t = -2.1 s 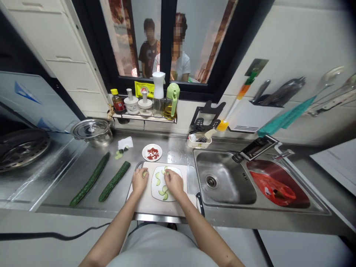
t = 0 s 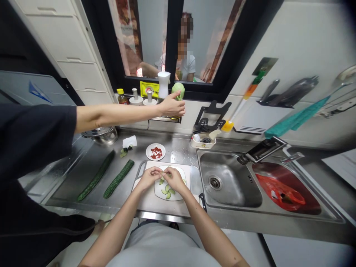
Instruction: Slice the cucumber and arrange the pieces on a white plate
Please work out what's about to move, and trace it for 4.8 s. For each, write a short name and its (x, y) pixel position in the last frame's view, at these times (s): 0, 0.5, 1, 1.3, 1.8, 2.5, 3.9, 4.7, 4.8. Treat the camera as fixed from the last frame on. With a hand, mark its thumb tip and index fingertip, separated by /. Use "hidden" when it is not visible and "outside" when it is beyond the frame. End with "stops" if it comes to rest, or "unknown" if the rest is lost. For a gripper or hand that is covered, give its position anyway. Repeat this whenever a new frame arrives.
left hand: (163, 174)/(161, 171) (161, 170)/(163, 172) (161, 171)/(160, 165) (161, 171)/(160, 164) (163, 169)/(160, 161) (161, 169)/(159, 162) (159, 173)/(157, 170) (157, 177)/(158, 176) (156, 177)/(158, 176)

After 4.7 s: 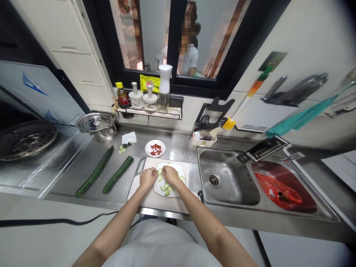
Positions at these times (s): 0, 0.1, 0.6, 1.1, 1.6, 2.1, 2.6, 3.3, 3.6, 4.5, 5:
left hand: (156, 174)/(157, 173) (156, 174)/(157, 173) (155, 174)/(157, 173) (158, 176)/(160, 175) (158, 178)/(160, 175) (156, 180)/(160, 176) (156, 179)/(160, 176) (155, 179)/(160, 176) (156, 179)/(161, 175) (154, 174)/(159, 169) (148, 153)/(149, 151)
right hand: (164, 170)/(163, 172) (164, 171)/(163, 172) (163, 172)/(163, 173) (163, 171)/(162, 172) (163, 171)/(163, 172) (167, 172)/(167, 173) (166, 174)/(165, 175) (166, 174)/(166, 176) (166, 175)/(166, 177) (168, 172)/(166, 172) (184, 178)/(181, 177)

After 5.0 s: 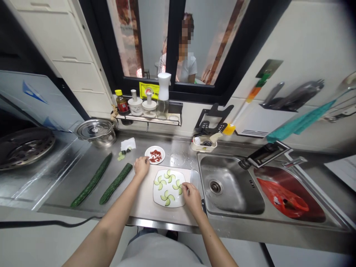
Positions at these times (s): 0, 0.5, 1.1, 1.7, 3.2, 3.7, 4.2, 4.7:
small red chili piece: hidden hidden hidden (152, 154) (158, 156) (170, 169) (171, 174) (166, 169)
right hand: (185, 186)/(181, 185) (185, 188)/(182, 188) (185, 188)/(182, 188) (181, 185)/(177, 186) (180, 181)/(176, 183) (172, 171)/(171, 171) (173, 175)/(173, 178) (173, 172)/(173, 174)

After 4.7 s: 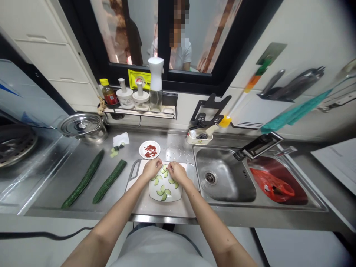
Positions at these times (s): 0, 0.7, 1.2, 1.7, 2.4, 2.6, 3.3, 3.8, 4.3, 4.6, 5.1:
small red chili piece: (162, 164) (165, 171) stops
left hand: (161, 165)/(161, 164) (164, 169)/(163, 169) (164, 169)/(164, 169) (162, 167)/(163, 168) (163, 169)/(164, 168) (164, 169)/(164, 169) (148, 154)/(148, 153) (148, 150)/(147, 152) (150, 153)/(152, 150) (151, 151)/(151, 150) (151, 149)/(150, 149)
right hand: (169, 167)/(169, 168) (168, 169)/(168, 171) (168, 169)/(168, 171) (170, 169)/(169, 169) (169, 169)/(168, 170) (169, 169)/(168, 170) (172, 171)/(171, 173) (173, 176)/(171, 178) (175, 180)/(173, 181) stops

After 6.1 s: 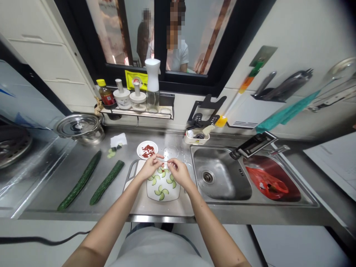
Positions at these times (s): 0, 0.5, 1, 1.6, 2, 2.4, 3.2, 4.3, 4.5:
small red chili piece: (163, 159) (168, 164) (166, 167) (171, 177) stops
left hand: (163, 162)/(164, 158) (166, 168)/(170, 162) (164, 171)/(166, 168) (169, 178)/(170, 177) (170, 178)/(171, 178) (171, 178)/(171, 178) (168, 177)/(170, 177) (171, 177)/(172, 178) (171, 177)/(172, 178)
right hand: (169, 164)/(167, 163) (169, 169)/(168, 171) (176, 171)/(174, 173) (176, 179)/(175, 181) stops

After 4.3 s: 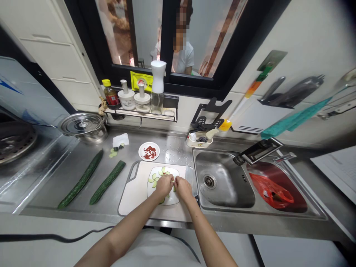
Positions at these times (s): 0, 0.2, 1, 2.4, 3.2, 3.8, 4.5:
small red chili piece: hidden hidden hidden hidden hidden (162, 165) (165, 180)
left hand: (171, 180)/(173, 181) (172, 180)/(173, 181) (169, 180)/(171, 180) (150, 153)/(150, 151) (151, 151)/(151, 151) (162, 166)/(161, 168) (163, 184)/(162, 184)
right hand: (176, 182)/(175, 183) (177, 181)/(176, 182) (177, 181)/(176, 183) (180, 183)/(178, 186) (180, 183)/(179, 186) (174, 175)/(173, 178) (166, 183)/(166, 185)

